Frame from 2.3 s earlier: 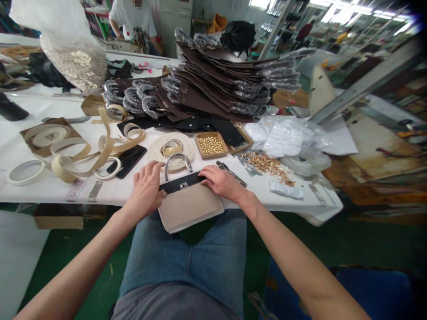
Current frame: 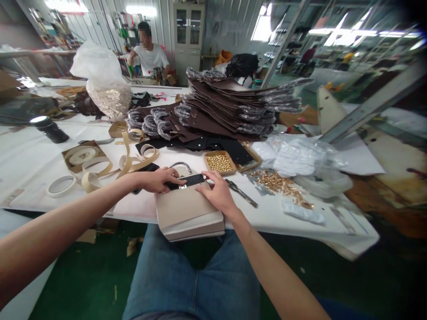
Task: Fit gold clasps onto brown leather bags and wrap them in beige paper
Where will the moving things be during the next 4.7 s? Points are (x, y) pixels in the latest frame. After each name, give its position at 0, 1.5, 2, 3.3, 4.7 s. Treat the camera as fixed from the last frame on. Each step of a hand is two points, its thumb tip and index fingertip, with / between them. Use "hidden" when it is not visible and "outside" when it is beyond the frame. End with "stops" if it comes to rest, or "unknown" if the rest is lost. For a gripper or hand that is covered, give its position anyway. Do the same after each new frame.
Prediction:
left hand: (167, 188)/(187, 184) (193, 184)/(199, 180) stops
right hand: (198, 187)/(200, 173) (202, 182)/(196, 180) (205, 175)/(200, 173) (200, 182)/(197, 179) (202, 184)/(197, 183)

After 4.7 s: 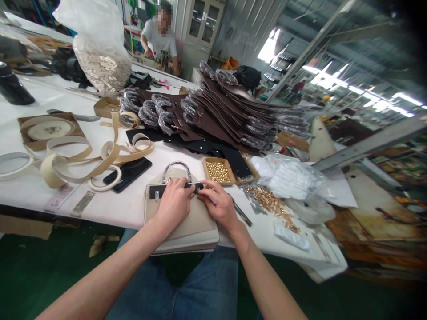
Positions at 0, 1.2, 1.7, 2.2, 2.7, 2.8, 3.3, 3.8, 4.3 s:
flat dark metal tool: (242, 213) (242, 213) (241, 203) (218, 181) (216, 179) (219, 180) (221, 186) (208, 174) (224, 183)
left hand: (191, 193)/(196, 191) (196, 185)/(191, 183) (195, 186)/(190, 177) (196, 185)/(189, 175) (197, 185)/(192, 175) (197, 185)/(192, 176) stops
right hand: (204, 196)/(198, 194) (211, 192)/(204, 189) (238, 188)/(239, 186) (226, 158)/(221, 181) (223, 156)/(218, 177) (230, 159)/(225, 180) (231, 163)/(228, 185) (201, 145)/(207, 164) (244, 159)/(235, 180)

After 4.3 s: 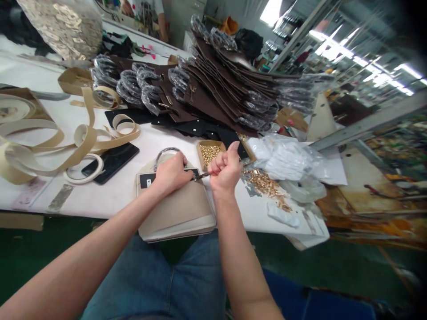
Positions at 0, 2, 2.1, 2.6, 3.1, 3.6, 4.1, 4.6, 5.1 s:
beige handbag with black trim: (176, 206) (175, 208) (174, 210) (164, 207) (159, 210) (154, 207) (156, 211) (156, 211) (161, 209)
flat dark metal tool: (219, 170) (212, 164) (211, 166) (163, 177) (105, 181) (111, 178) (124, 188) (131, 192) (138, 196)
left hand: (189, 172)/(185, 165) (189, 174)/(187, 167) (181, 168)/(180, 162) (141, 176)/(134, 183) (141, 179)/(128, 192) (139, 187)/(128, 192) (134, 191)/(129, 193) (137, 193)/(135, 193) (136, 191)/(136, 195)
right hand: (242, 141)/(231, 165) (213, 133)/(211, 160) (215, 133)/(211, 160) (174, 138)/(179, 172) (115, 145)/(133, 176) (126, 142)/(140, 172) (141, 151)/(151, 181) unknown

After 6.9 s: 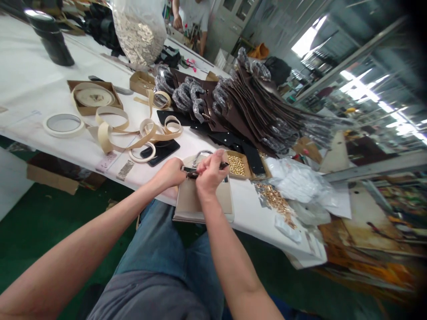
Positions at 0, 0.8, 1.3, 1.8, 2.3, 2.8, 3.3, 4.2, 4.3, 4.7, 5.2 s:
flat dark metal tool: (208, 170) (218, 169) (250, 199) stops
beige paper tape strip: (124, 145) (124, 145) (124, 145) (124, 145) (124, 145) (124, 145) (124, 145) (140, 141) (146, 138) (149, 129) (153, 123)
left hand: (185, 175)/(182, 178) (186, 174)/(184, 177) (199, 174)/(187, 175) (191, 180)/(187, 176) (171, 174)/(163, 165) (178, 205)/(173, 202) (175, 193)/(172, 194) (138, 148)/(135, 146) (141, 142)/(139, 135) (137, 143)/(136, 147) (77, 142)/(83, 146)
right hand: (221, 151)/(212, 168) (242, 142)/(232, 162) (248, 184)/(251, 183) (211, 186)/(216, 178) (208, 180)/(209, 173) (200, 180)/(203, 169) (196, 179)/(202, 168) (198, 150)/(194, 146) (194, 139)/(186, 135) (185, 125)/(186, 129) (217, 117)/(217, 120)

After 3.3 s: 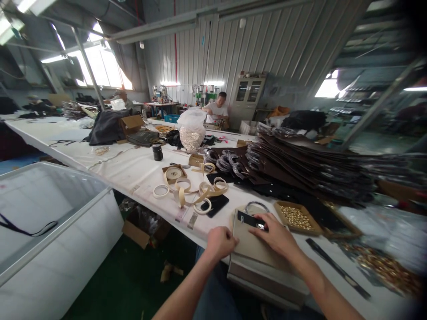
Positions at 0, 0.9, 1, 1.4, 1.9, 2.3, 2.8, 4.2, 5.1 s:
beige paper tape strip: (190, 199) (200, 198) (203, 196) (205, 189) (208, 185) (200, 195) (197, 206) (236, 197) (232, 243)
left hand: (236, 240)/(233, 242) (207, 202)/(204, 201) (207, 198)/(204, 194) (203, 199)/(202, 202) (174, 200)/(175, 203) (178, 200)/(182, 201) (171, 215)/(175, 207) (243, 209)/(243, 199) (211, 265)/(216, 230)
right hand: (252, 227)/(254, 217) (246, 202)/(242, 198) (240, 193)/(233, 191) (232, 184)/(233, 186) (254, 177)/(254, 178) (231, 188)/(230, 185) (226, 194)/(225, 192) (254, 203)/(255, 215) (297, 257)/(289, 255)

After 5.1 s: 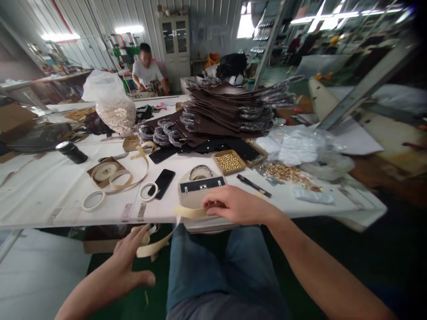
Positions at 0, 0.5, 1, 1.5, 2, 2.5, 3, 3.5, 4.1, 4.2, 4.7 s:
beige paper tape strip: (179, 215) (181, 230) (187, 246) (178, 242) (180, 228) (175, 233) (176, 235) (180, 223) (181, 217) (185, 215) (198, 197)
left hand: (150, 257)/(151, 220) (176, 231)/(181, 218) (172, 239)/(189, 249) (178, 231)/(188, 243) (178, 238)/(182, 231) (180, 230)/(170, 218) (168, 234)/(168, 218) (174, 225)/(180, 215) (181, 219)/(185, 223) (183, 217)/(185, 227) (193, 195)/(191, 206)
right hand: (210, 214)/(205, 214) (213, 274)/(189, 229) (192, 221)/(192, 220) (178, 219)/(180, 219) (182, 210)/(185, 214) (171, 237)/(172, 236) (175, 238)/(186, 226) (178, 234)/(178, 243) (189, 221)/(193, 222) (192, 218)/(198, 203) (205, 193)/(206, 197)

